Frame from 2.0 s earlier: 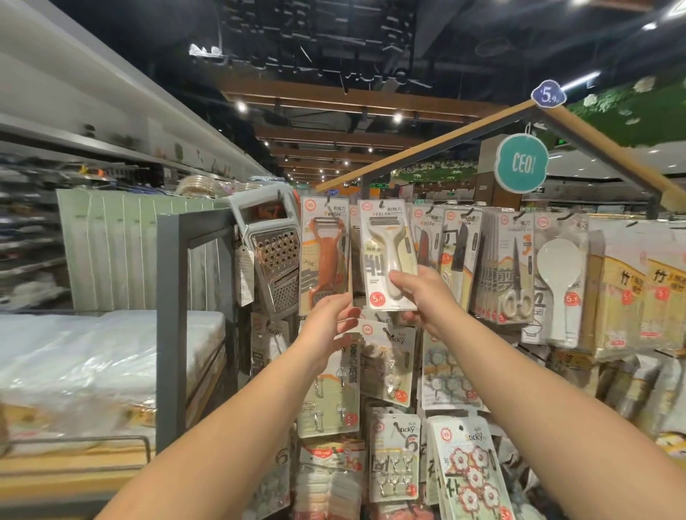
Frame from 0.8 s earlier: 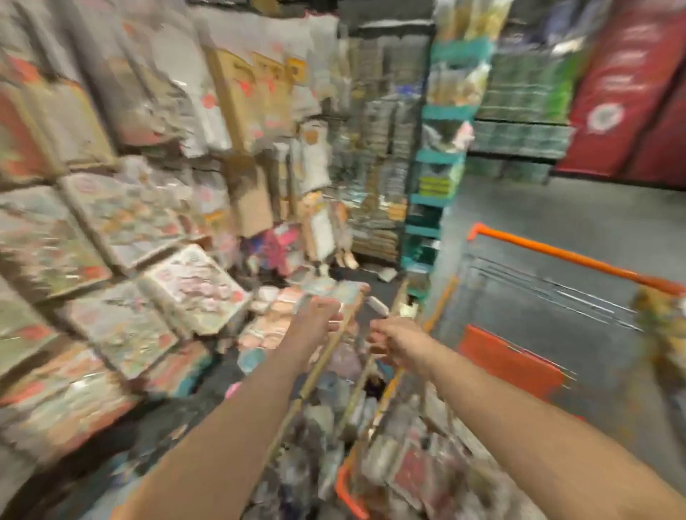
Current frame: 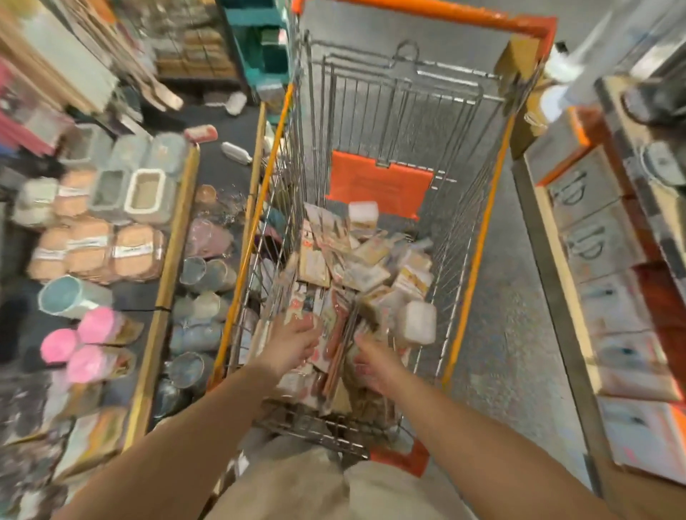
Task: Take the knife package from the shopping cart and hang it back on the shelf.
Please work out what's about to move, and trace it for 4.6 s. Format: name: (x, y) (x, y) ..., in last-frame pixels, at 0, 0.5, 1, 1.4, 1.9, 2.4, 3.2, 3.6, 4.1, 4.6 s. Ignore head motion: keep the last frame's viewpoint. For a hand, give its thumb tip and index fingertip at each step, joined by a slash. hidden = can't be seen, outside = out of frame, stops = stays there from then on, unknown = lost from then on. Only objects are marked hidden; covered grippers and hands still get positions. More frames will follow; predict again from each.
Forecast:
orange-handled knife package: (341, 348) (349, 337) (302, 329) (293, 329) (293, 325) (290, 330) (274, 331) (286, 329) (291, 325) (286, 312)
beige-handled knife package: hidden hidden (384, 351) (389, 364) (380, 351) (311, 326) (288, 333) (299, 325) (305, 317) (308, 302)
orange-handled knife package: hidden hidden hidden hidden hidden hidden (339, 379) (365, 368) (381, 321) (374, 299)
left hand: (318, 332)/(320, 331) (324, 329)/(323, 331) (314, 327)/(313, 308) (302, 322)/(302, 323) (304, 308)/(298, 305) (323, 319)/(325, 313) (302, 331)/(294, 325) (311, 324)/(311, 317) (320, 309)/(309, 298) (321, 289)/(319, 268)
right hand: (349, 333)/(353, 347) (363, 350)/(359, 355) (394, 348)/(394, 352) (385, 353)/(389, 372) (376, 349)/(378, 351) (343, 304)/(324, 316) (343, 382)/(340, 395) (380, 385)/(371, 397) (413, 345)/(397, 351) (417, 292)/(417, 307)

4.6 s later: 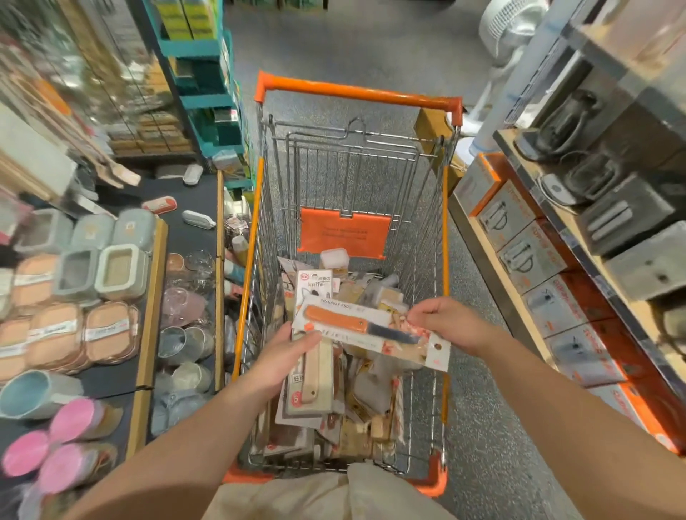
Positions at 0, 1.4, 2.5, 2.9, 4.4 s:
orange-handled knife package: (301, 354) (56, 471) hidden hidden hidden
beige-handled knife package: (311, 345) (44, 444) hidden hidden hidden
orange-handled knife package: (370, 331) (192, 266) hidden hidden hidden
left hand: (323, 330)/(314, 312) (82, 374)/(56, 370) unknown
right hand: (406, 317)/(408, 331) (203, 259)/(211, 266) unknown

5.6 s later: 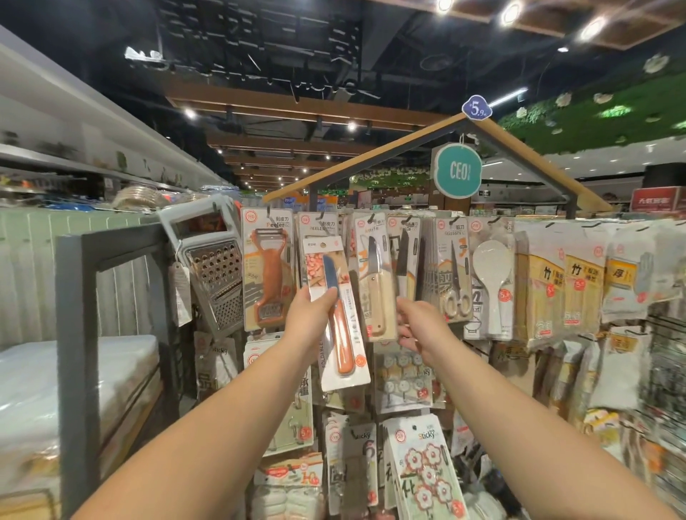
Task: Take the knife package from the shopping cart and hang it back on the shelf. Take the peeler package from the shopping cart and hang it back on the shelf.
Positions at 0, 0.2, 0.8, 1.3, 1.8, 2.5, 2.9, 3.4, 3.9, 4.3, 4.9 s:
orange-handled knife package: (336, 312) (338, 311) (384, 274) (380, 271) (367, 272) (363, 291) stops
left hand: (332, 287)/(328, 285) (334, 291)/(332, 288) (348, 256)/(347, 260) (353, 271)/(349, 278) (331, 284)/(330, 289) outside unknown
right hand: (395, 300)/(390, 313) (372, 318)/(368, 326) (381, 297)/(378, 294) (382, 286)/(408, 262) (374, 287)/(387, 267) outside unknown

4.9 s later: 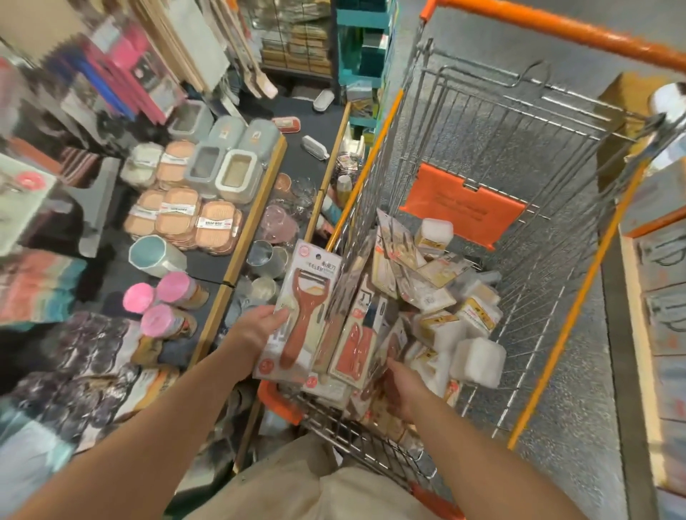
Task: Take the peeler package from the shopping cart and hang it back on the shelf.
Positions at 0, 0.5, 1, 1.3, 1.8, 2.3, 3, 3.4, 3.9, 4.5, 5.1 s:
brown peeler package: (299, 313) (304, 336) (317, 345) (328, 335) (308, 335) (292, 330) (312, 343) (333, 358) outside hidden hidden
brown peeler package: (384, 365) (378, 370) (422, 347) (393, 331) (323, 327) (312, 325) (327, 337) (351, 344) (13, 431) hidden hidden
red knife and sheath package: (360, 338) (360, 338) (360, 338) (360, 338) (360, 338) (382, 347) (397, 347) (393, 346) (104, 398) hidden hidden
left hand: (287, 311)/(295, 325) (286, 320)/(294, 334) (305, 326)/(315, 342) (312, 318)/(319, 325) (323, 331)/(326, 326) (307, 335)/(306, 325) (323, 345)/(324, 341) (349, 346)/(339, 329) (6, 436)/outside unknown
right hand: (382, 355)/(377, 369) (388, 352)/(356, 383) (422, 350)/(412, 357) (408, 334)/(390, 341) (348, 322)/(331, 330) (369, 327)/(383, 339) (388, 330)/(374, 334) (394, 312)/(381, 320) (116, 360)/(133, 366) unknown

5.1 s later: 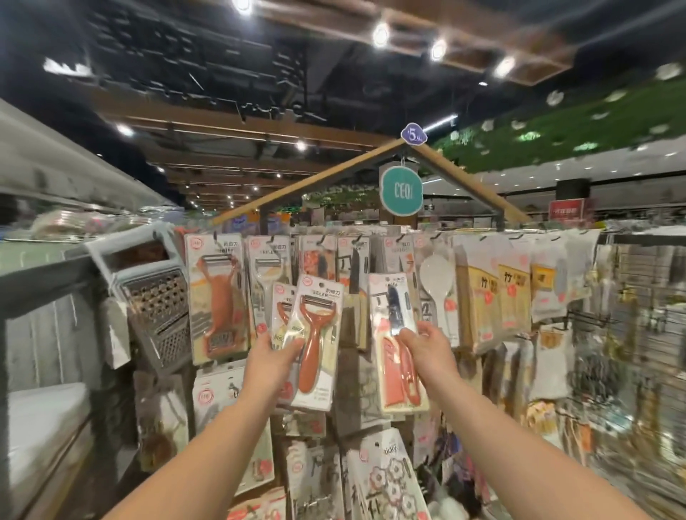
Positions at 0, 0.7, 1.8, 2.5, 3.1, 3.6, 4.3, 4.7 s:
brown peeler package: (289, 338) (287, 321) (230, 354) (217, 345) (272, 296) (276, 288) (262, 294) hidden
brown peeler package: (313, 342) (311, 324) (277, 306) (278, 292) hidden hidden hidden hidden
red knife and sheath package: (398, 343) (371, 293) (362, 288) stops
left hand: (302, 337)/(293, 334) (298, 320)/(287, 318) (233, 340)/(227, 335) (220, 329)/(213, 330) (249, 297)/(237, 292) (239, 309)/(231, 306) (342, 448)/(342, 449) outside
right hand: (399, 329)/(410, 322) (371, 277)/(375, 275) (290, 295)/(288, 298) (298, 279)/(300, 285) (284, 313)/(275, 319) (294, 297)/(285, 300) (397, 461)/(395, 467) outside

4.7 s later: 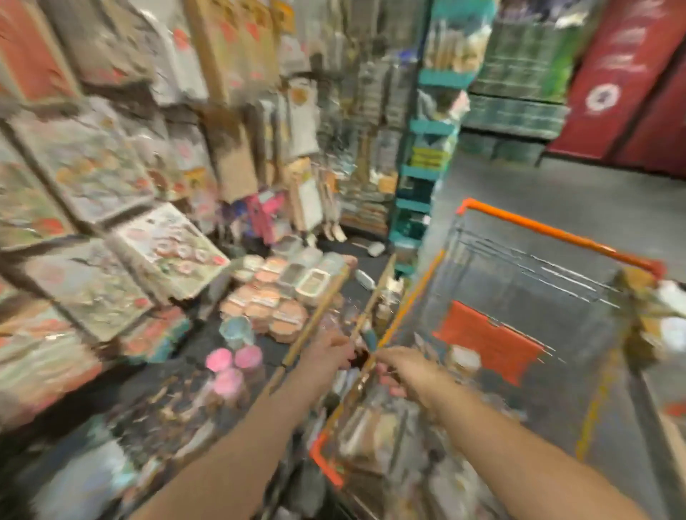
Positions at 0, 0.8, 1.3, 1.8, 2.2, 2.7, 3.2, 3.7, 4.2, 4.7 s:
beige peeler package: hidden (393, 432) (397, 434) (392, 403) (324, 382) (320, 385) (329, 377) (359, 362) (330, 374) (307, 384)
cream knife and sheath package: hidden hidden hidden hidden (369, 415) (369, 415) (376, 416) (412, 360) (349, 363) (325, 390)
left hand: (353, 353)/(353, 352) (368, 422)/(362, 431) (367, 421)/(366, 422) (406, 400)/(391, 398) (336, 380)/(328, 379) (325, 388)/(329, 383) (334, 380)/(339, 374) (367, 344)/(360, 346) (350, 374)/(342, 366) (323, 397)/(320, 391)
right hand: (375, 356)/(379, 365) (390, 439)/(399, 459) (403, 451)/(405, 461) (406, 433)/(402, 435) (377, 425)/(377, 441) (363, 436)/(373, 449) (385, 437)/(382, 444) (425, 395)/(427, 402) (369, 382)/(367, 384) (375, 429)/(375, 441)

